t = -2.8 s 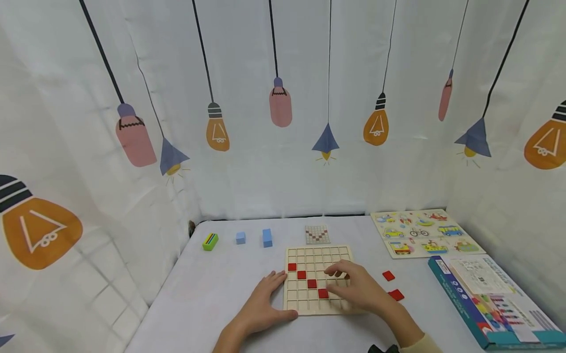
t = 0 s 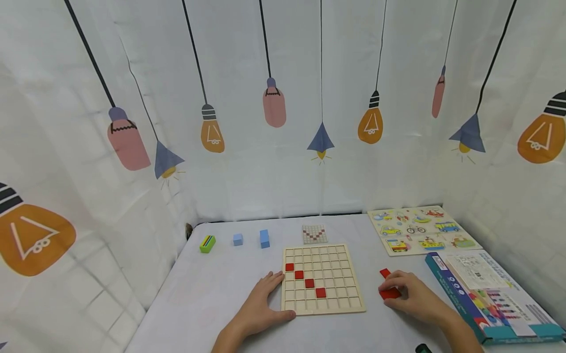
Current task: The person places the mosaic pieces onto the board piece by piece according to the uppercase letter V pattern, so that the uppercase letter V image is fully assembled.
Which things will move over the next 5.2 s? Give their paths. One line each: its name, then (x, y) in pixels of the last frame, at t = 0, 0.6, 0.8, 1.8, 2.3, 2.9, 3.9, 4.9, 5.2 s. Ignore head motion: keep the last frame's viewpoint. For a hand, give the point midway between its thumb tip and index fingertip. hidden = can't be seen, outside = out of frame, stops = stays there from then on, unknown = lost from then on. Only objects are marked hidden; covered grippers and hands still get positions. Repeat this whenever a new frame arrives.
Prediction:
red square mosaic tile: (386, 293) (381, 288) (379, 287) (361, 276) (348, 278) (335, 279) (329, 281) stops
right hand: (374, 300) (370, 294) (367, 293) (349, 281) (336, 282) (322, 284) (317, 286) (335, 280) (345, 276)

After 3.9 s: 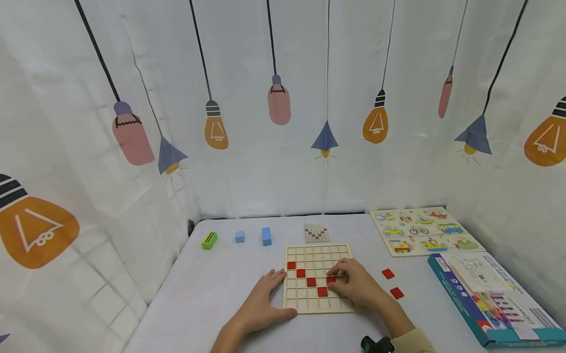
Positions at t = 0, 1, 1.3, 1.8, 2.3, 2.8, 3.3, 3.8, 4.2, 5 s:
red square mosaic tile: (388, 274) (388, 274) (388, 274) (388, 274) (388, 274) (388, 274) (388, 274) (388, 274) (381, 272) (366, 271)
right hand: (319, 285) (337, 279) (347, 275) (365, 273) (376, 274) (378, 278) (377, 279) (376, 280) (370, 277) (354, 276)

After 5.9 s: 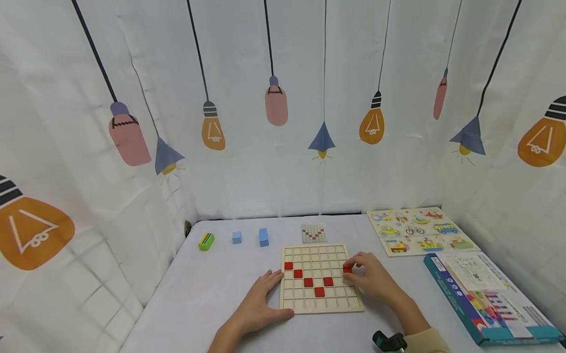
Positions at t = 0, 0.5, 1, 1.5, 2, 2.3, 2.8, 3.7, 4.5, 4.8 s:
red square mosaic tile: (348, 270) (339, 270) stops
right hand: (336, 274) (327, 275) (324, 274) (325, 273) (328, 274) (337, 276) (354, 280) (379, 294) stops

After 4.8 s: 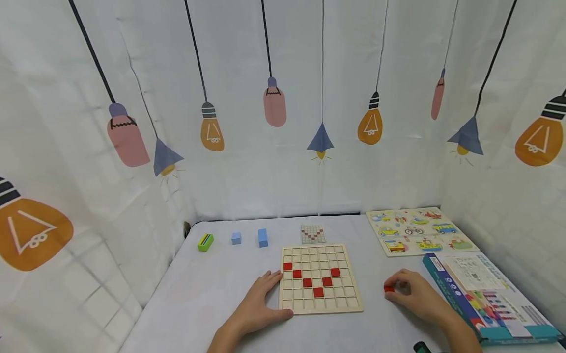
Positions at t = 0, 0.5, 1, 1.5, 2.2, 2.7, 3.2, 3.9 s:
red square mosaic tile: (389, 288) (386, 287) (380, 281) (376, 278) (364, 268) (353, 264) (346, 261) (342, 261)
right hand: (378, 294) (375, 291) (369, 288) (364, 283) (353, 272) (343, 268) (335, 265) (332, 266)

